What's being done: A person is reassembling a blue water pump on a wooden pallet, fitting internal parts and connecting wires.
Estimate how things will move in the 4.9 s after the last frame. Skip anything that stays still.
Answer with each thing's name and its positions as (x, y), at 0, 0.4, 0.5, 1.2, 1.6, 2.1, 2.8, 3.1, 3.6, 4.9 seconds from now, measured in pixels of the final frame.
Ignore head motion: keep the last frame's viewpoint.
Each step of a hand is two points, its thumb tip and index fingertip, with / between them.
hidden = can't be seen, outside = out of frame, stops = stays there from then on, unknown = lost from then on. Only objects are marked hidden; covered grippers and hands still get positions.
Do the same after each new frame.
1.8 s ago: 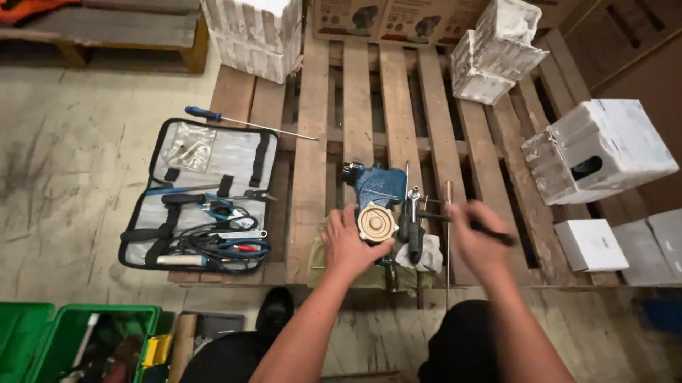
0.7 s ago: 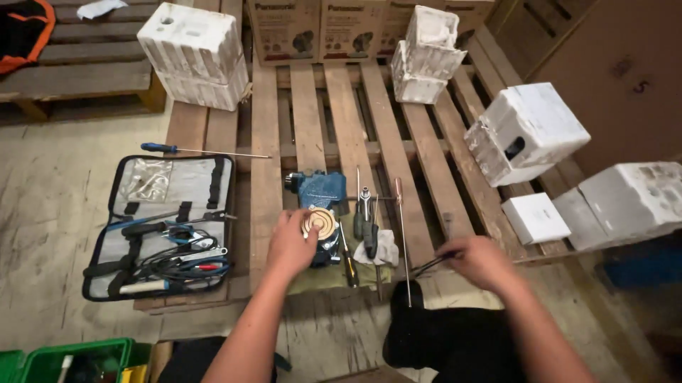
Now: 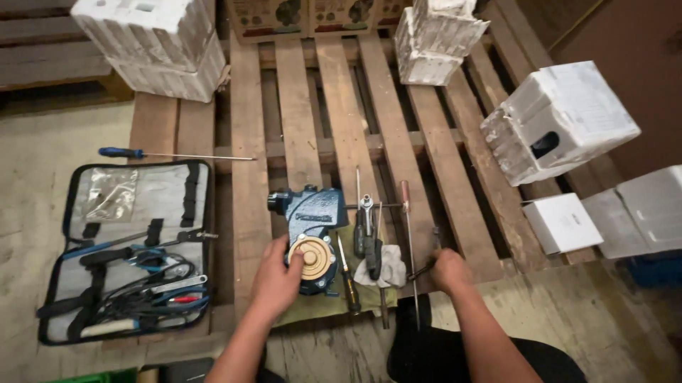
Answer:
blue water pump: (313, 229) (312, 233) (312, 234) (295, 264) (301, 265) (316, 267) (307, 268) (308, 267) (307, 267) (324, 283)
pump power cord with white tag: hidden hidden hidden hidden (231, 268) (231, 268) (231, 268) (231, 268) (231, 268) (274, 279)
left hand: (299, 253)/(292, 237) (299, 258)/(294, 243) (303, 262)/(297, 242) (306, 301)/(285, 291) (302, 315)/(287, 295) (327, 340)/(312, 344) (316, 338)/(296, 289) (319, 338)/(297, 295) (320, 337)/(298, 297) (278, 303)/(276, 308)
right hand: (436, 265)/(435, 260) (425, 264)/(427, 258) (398, 244)/(403, 235) (314, 247)/(317, 238) (332, 261)/(321, 266) (348, 255)/(338, 260) (339, 295)/(335, 281) (338, 309)/(330, 290) (330, 311)/(324, 288) (358, 285)/(357, 288)

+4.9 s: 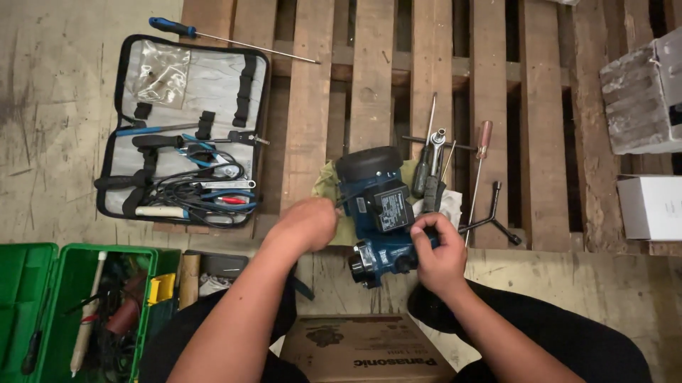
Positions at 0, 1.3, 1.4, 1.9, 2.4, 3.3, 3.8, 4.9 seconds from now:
blue water pump: (380, 216) (379, 188) (380, 188) (387, 190) (398, 192) (382, 181) (380, 181) (373, 189)
pump power cord with white tag: (341, 202) (318, 183) (321, 184) (335, 207) (328, 219) (315, 239) stops
left hand: (329, 225)/(324, 229) (310, 187)/(317, 189) (320, 200)/(322, 204) (328, 227)/(327, 219) (359, 204)/(366, 146) (420, 207)/(418, 187) (419, 207)/(410, 191) (369, 164)/(383, 158)
right hand: (417, 226)/(415, 229) (448, 146)/(406, 177) (444, 131)/(410, 170) (441, 136)/(431, 156) (439, 157)/(417, 153) (446, 135)/(402, 153) (430, 147)/(396, 161) (399, 138)/(385, 136)

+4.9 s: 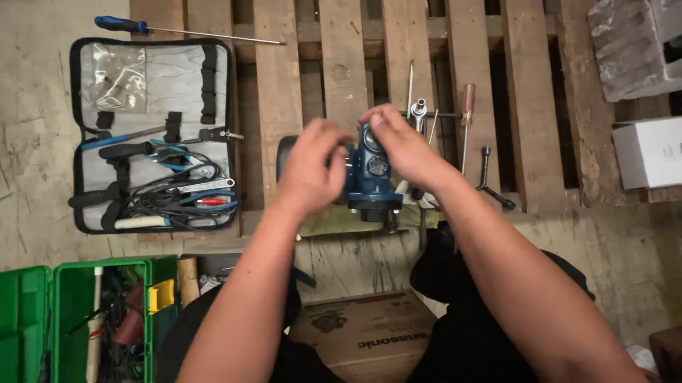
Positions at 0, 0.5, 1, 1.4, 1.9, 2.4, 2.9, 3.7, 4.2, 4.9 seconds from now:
left hand: (341, 148)/(354, 139) (339, 150)/(334, 143) (336, 146)/(337, 145) (336, 145)/(337, 146) (336, 145)/(337, 146) (338, 145)/(336, 145) (336, 145)/(337, 145) (282, 252)/(281, 244) (290, 243)/(290, 244) (294, 232)/(293, 236)
right hand: (370, 116)/(356, 115) (371, 134)/(370, 113) (392, 176)/(384, 150) (384, 178)/(373, 157) (385, 174)/(368, 153) (386, 177)/(378, 157) (384, 173)/(369, 156) (376, 178)/(377, 158) stops

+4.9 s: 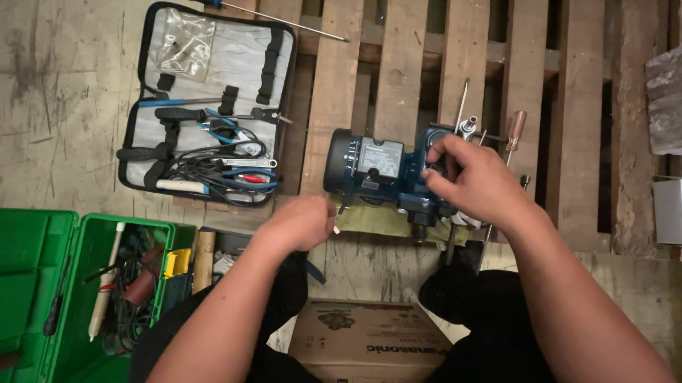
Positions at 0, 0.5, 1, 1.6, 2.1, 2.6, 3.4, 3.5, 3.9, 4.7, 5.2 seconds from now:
pump power cord with white tag: (340, 215) (330, 202) (328, 211) (341, 209) (328, 211) (330, 211) (350, 217) stops
left hand: (334, 221)/(330, 226) (313, 207)/(312, 213) (308, 215)/(315, 219) (329, 217)/(327, 222) (306, 219)/(305, 217) (293, 199)/(303, 196) (354, 232)/(344, 226) (359, 233)/(348, 227) (351, 220)/(352, 215) (348, 220)/(350, 227) (353, 219)/(349, 234)
right hand: (428, 181)/(434, 164) (431, 180)/(433, 164) (430, 180)/(433, 163) (431, 177)/(433, 162) (432, 179)/(434, 163) (427, 175)/(432, 166) (426, 177)/(431, 167) (423, 172)/(435, 153) (369, 244)/(376, 246) (365, 226)/(359, 233) (363, 230)/(363, 230)

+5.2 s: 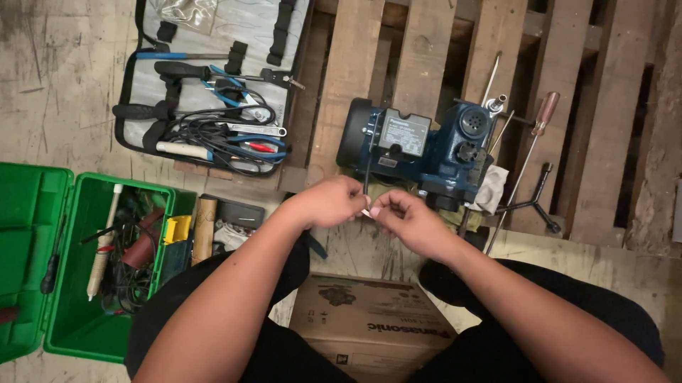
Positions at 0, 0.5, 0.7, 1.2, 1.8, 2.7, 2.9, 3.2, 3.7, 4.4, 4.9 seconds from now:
right hand: (375, 211)/(374, 211) (377, 207)/(374, 209) (378, 205)/(375, 211) (374, 210)/(374, 208) (377, 213)/(378, 207) (376, 211)/(377, 207) (378, 213)/(380, 206) (381, 193)/(370, 212) (372, 215)/(381, 213) (372, 207)/(372, 205) (380, 208)/(372, 205)

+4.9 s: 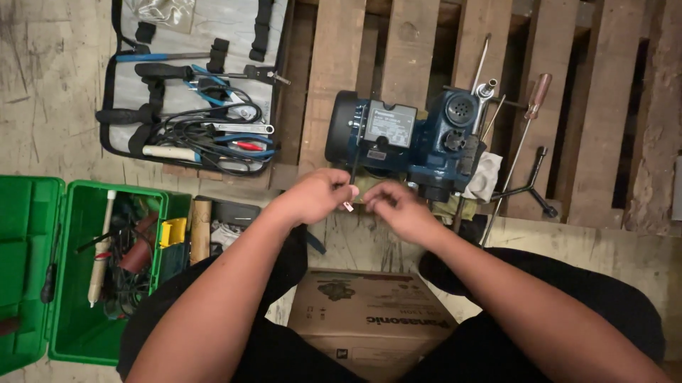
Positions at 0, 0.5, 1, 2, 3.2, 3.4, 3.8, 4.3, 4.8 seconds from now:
left hand: (352, 188)/(348, 202) (355, 190)/(350, 205) (355, 189)/(346, 202) (350, 195)/(355, 196) (354, 197)/(355, 195) (349, 195)/(352, 194) (359, 200)/(353, 196) stops

